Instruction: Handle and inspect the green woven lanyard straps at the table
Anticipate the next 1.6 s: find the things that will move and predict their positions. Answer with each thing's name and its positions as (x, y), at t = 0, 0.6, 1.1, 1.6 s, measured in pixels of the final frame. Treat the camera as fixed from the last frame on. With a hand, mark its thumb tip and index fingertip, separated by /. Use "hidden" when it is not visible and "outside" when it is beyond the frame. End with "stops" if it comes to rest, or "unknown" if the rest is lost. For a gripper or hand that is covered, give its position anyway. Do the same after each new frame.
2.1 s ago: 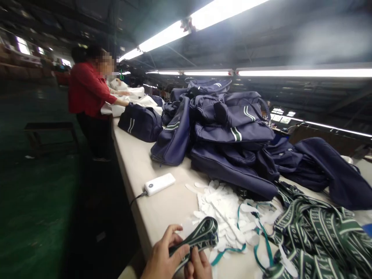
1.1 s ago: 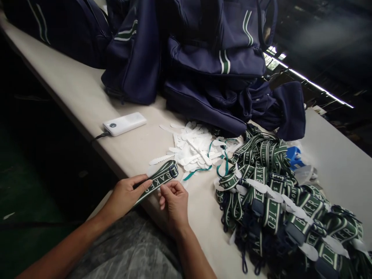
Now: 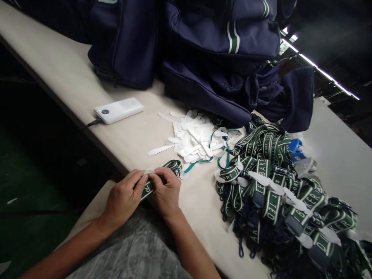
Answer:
green woven lettered strap: (157, 178) (156, 178) (150, 186) (147, 187)

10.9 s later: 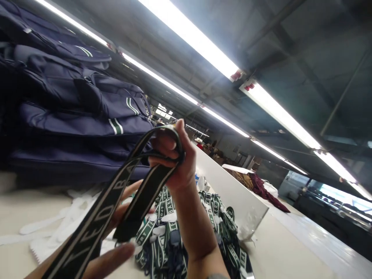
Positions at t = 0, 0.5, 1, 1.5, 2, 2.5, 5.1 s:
green woven lettered strap: (129, 174) (116, 207) (77, 213) (53, 239) (69, 184) (42, 189) outside
right hand: (185, 117)/(177, 148) (157, 151)/(156, 179) (150, 173)/(139, 183) (123, 172)/(136, 172) (107, 235)/(101, 184) (50, 258)/(63, 243) outside

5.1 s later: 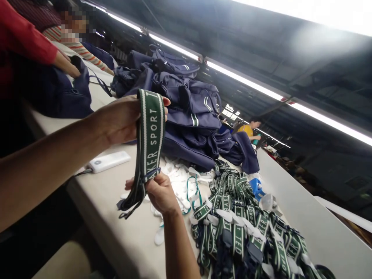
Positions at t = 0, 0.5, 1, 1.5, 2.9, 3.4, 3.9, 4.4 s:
green woven lettered strap: (149, 147) (136, 163) (127, 178) (146, 187) (148, 185) (144, 170) (142, 187) (151, 187)
left hand: (158, 105)/(166, 103) (130, 118)/(134, 121) (128, 121)/(130, 125) (131, 178)/(142, 152) unknown
right hand: (146, 181)/(137, 183) (147, 181)/(143, 189) (126, 199)/(124, 206) (163, 192)/(166, 195) (156, 207)/(150, 196) (153, 196)/(149, 186) (151, 189)/(148, 193) (153, 191)/(151, 191)

